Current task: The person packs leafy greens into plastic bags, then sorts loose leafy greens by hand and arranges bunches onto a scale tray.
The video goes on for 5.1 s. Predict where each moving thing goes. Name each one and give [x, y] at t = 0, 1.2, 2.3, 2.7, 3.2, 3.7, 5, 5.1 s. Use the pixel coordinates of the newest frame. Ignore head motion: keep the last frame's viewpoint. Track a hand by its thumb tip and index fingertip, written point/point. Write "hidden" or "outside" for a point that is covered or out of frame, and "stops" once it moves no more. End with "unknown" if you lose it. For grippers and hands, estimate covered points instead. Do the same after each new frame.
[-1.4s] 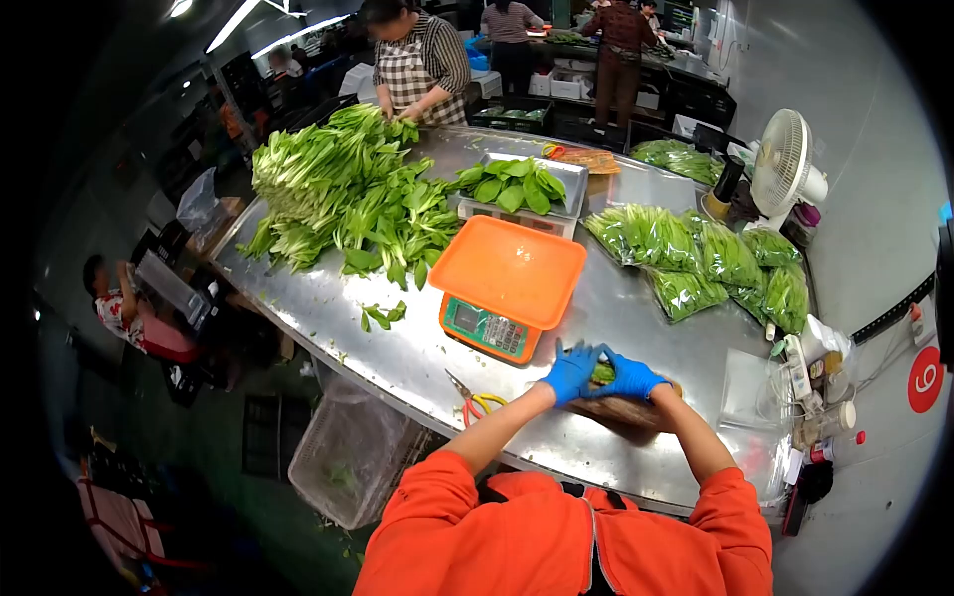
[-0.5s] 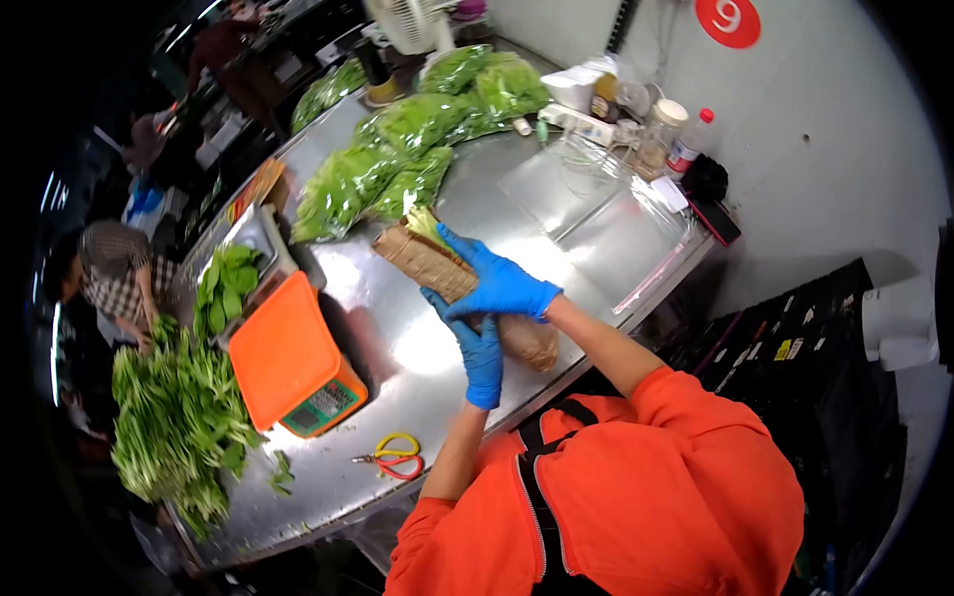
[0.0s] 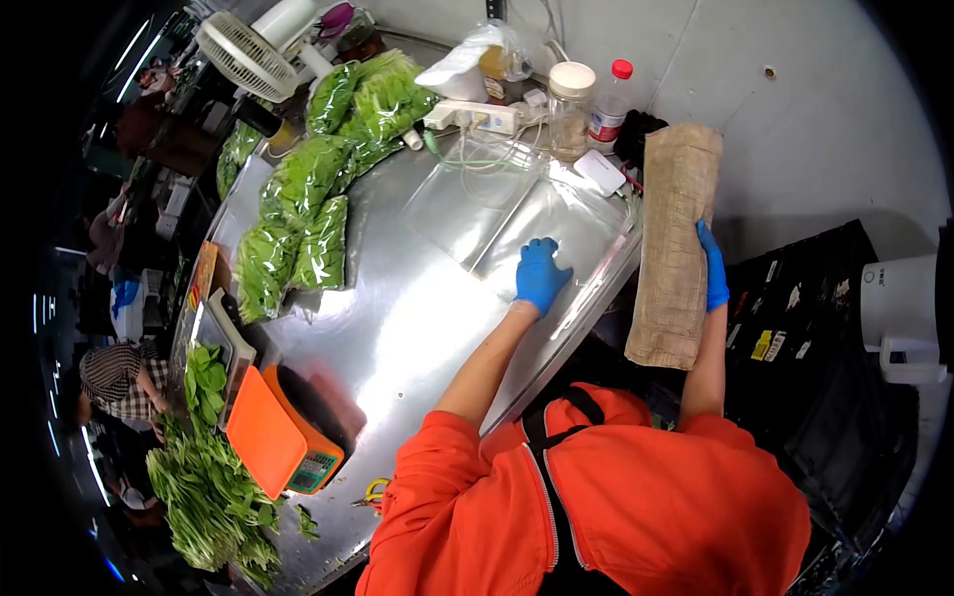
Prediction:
brown wrapping sheet with printed characters: [674, 246] [595, 185] [445, 394] [403, 372] [398, 397] [375, 374] [376, 387] [372, 388]
bunch of leafy greens: hidden hidden hidden hidden hidden [324, 345] [318, 373] [313, 370]
clear plastic bag: [499, 223] [435, 236] [356, 363] [336, 353] [320, 356] [322, 355] [373, 374] [363, 376]
left hand: [567, 265]/[556, 248] [306, 293]/[307, 290] [358, 409]/[352, 395] [346, 406]/[327, 402] [329, 397]/[316, 387] [368, 357]/[367, 348] [447, 414]/[446, 411] [420, 426]/[401, 419]
right hand: [699, 221]/[681, 217] [534, 201]/[533, 179] [418, 411]/[382, 367] [375, 363]/[379, 376] [359, 395]/[338, 354] [369, 366]/[352, 340] [339, 389]/[314, 353] [342, 384]/[316, 351]

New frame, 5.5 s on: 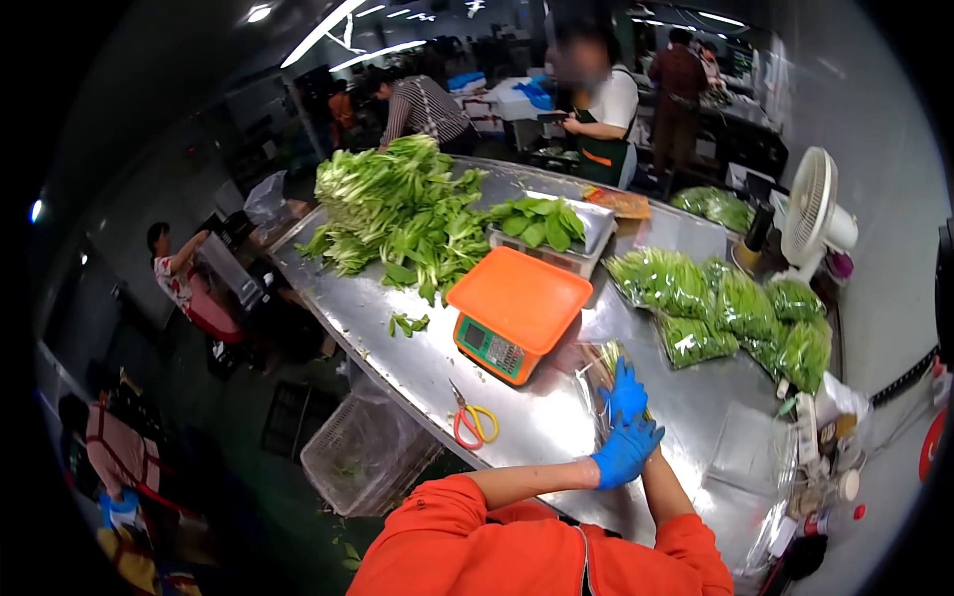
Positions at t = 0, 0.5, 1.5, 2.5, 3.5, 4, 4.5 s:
brown wrapping sheet with printed characters: [604, 402] [605, 404] [651, 438] [618, 388] [606, 355] [620, 387] [615, 402]
bunch of leafy greens: [611, 362] [608, 363] [632, 389] [638, 383] [616, 333] hidden hidden
clear plastic bag: [608, 390] [606, 388] [623, 417] [620, 383] [618, 345] [625, 370] [622, 394]
left hand: [641, 456]/[658, 424] [660, 429]/[667, 422] [712, 441]/[711, 441] [605, 379]/[640, 371] [608, 343]/[576, 295] [621, 389]/[612, 339] [624, 395]/[618, 356]
right hand: [602, 390]/[624, 358] [600, 401]/[619, 364] [626, 414]/[639, 393] [637, 430]/[641, 398] [642, 373]/[635, 354] [672, 372]/[672, 357] [636, 397]/[658, 395]

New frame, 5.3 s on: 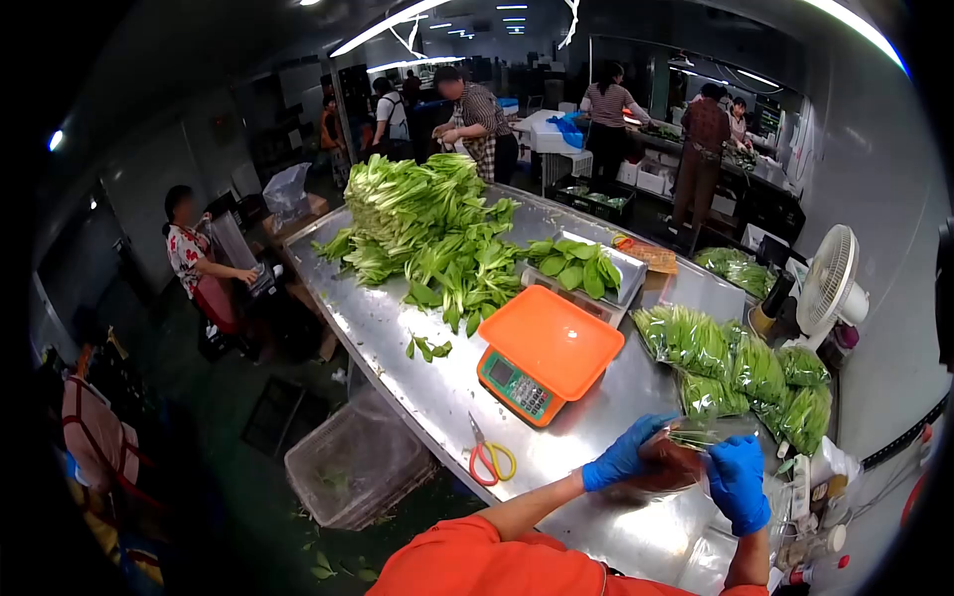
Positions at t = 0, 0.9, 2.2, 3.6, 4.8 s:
brown wrapping sheet with printed characters: [666, 462] [663, 470] [750, 533] stops
bunch of leafy greens: [689, 440] hidden [653, 469] [645, 480] [669, 414]
clear plastic bag: [680, 453] [666, 469] [656, 469] [654, 470] [666, 426]
left hand: [667, 452]/[675, 416] [673, 465]/[681, 422] [643, 438]/[645, 434] [624, 441]/[628, 435] [600, 424]/[611, 440]
right hand: [700, 457]/[705, 460] [702, 446]/[708, 449] [724, 455]/[720, 455] [729, 467]/[729, 472] [730, 468]/[715, 471]

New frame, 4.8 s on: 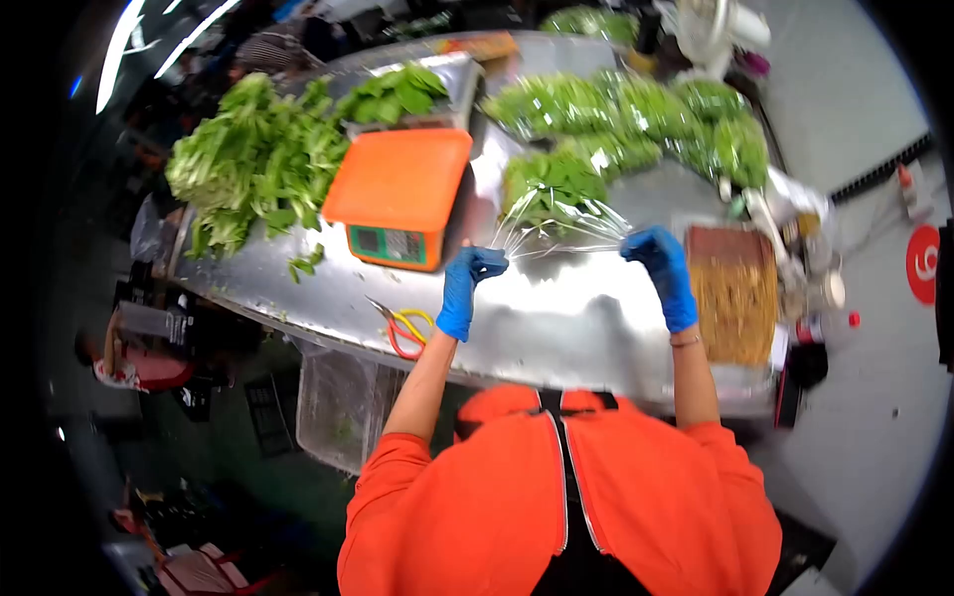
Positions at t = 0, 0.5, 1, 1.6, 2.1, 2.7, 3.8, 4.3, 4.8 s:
bunch of leafy greens: [555, 191] [545, 223] [542, 227] [539, 227] [537, 224] [539, 226] [551, 244] stops
clear plastic bag: [558, 206] [549, 254] [542, 260] [542, 258] [540, 255] [541, 248] [552, 248] stops
left hand: [468, 241]/[494, 251] [515, 313]/[517, 309] [511, 329]/[515, 332] [509, 323]/[508, 328] [511, 321]/[512, 325] [494, 318]/[489, 299] [497, 272]/[504, 274] [491, 275]/[499, 277] [509, 222]/[514, 233]
right hand: [656, 230]/[639, 240] [612, 309]/[621, 292] [529, 344]/[529, 330] [553, 377]/[559, 374] [513, 340]/[513, 332] [656, 453]/[657, 449] [623, 278]/[621, 276] [585, 211]/[566, 213] [592, 202]/[577, 212]

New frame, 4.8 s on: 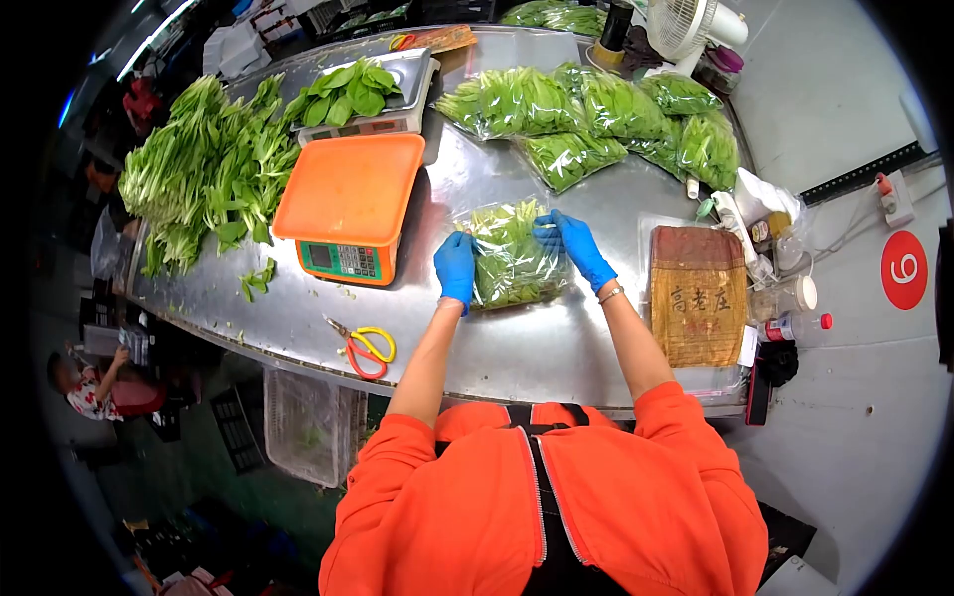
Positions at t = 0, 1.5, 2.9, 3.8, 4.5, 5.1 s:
long-leafed bok choy: hidden hidden hidden [253, 219] [253, 219] [221, 230]
bok choy plant: hidden hidden hidden [278, 190] [278, 190] [259, 213]
left hand: [467, 234]/[473, 244] [472, 244]/[459, 237] [409, 362]/[406, 371] [320, 344]/[323, 350] [248, 255]/[249, 252] [229, 261]/[233, 256]
right hand: [556, 211]/[540, 221] [543, 239]/[530, 230] unknown

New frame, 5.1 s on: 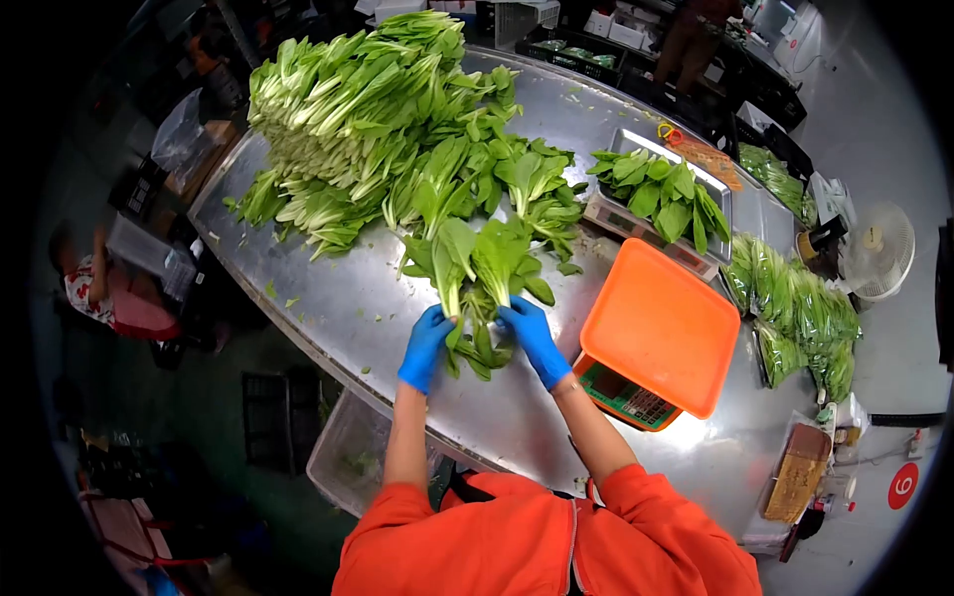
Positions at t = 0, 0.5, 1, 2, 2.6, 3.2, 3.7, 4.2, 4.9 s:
long-leafed bok choy: [450, 265] [421, 333] [500, 383] [418, 386] [468, 379] [406, 410] [331, 505] [388, 418] [346, 380]
bok choy plant: [501, 264] [498, 300] [498, 300] [498, 300] [498, 300] [498, 300] [494, 299] [503, 293] [352, 368]
single green leaf: hidden hidden hidden hidden hidden [444, 355] [449, 313] stops
left hand: [455, 320]/[455, 311] [468, 395]/[446, 390] [511, 447]/[497, 429] [441, 441]/[433, 432] [463, 429]/[463, 420] [432, 430]/[436, 410] [322, 506]/[319, 489] [437, 420]/[437, 404] [382, 373]/[384, 370]
right hand: [502, 308]/[496, 305] [474, 404]/[484, 373] [518, 439]/[511, 429] [449, 437]/[447, 430] [483, 405]/[484, 403] [466, 430]/[470, 423] [505, 345]/[522, 334] [514, 361]/[504, 348] [515, 293]/[534, 273]

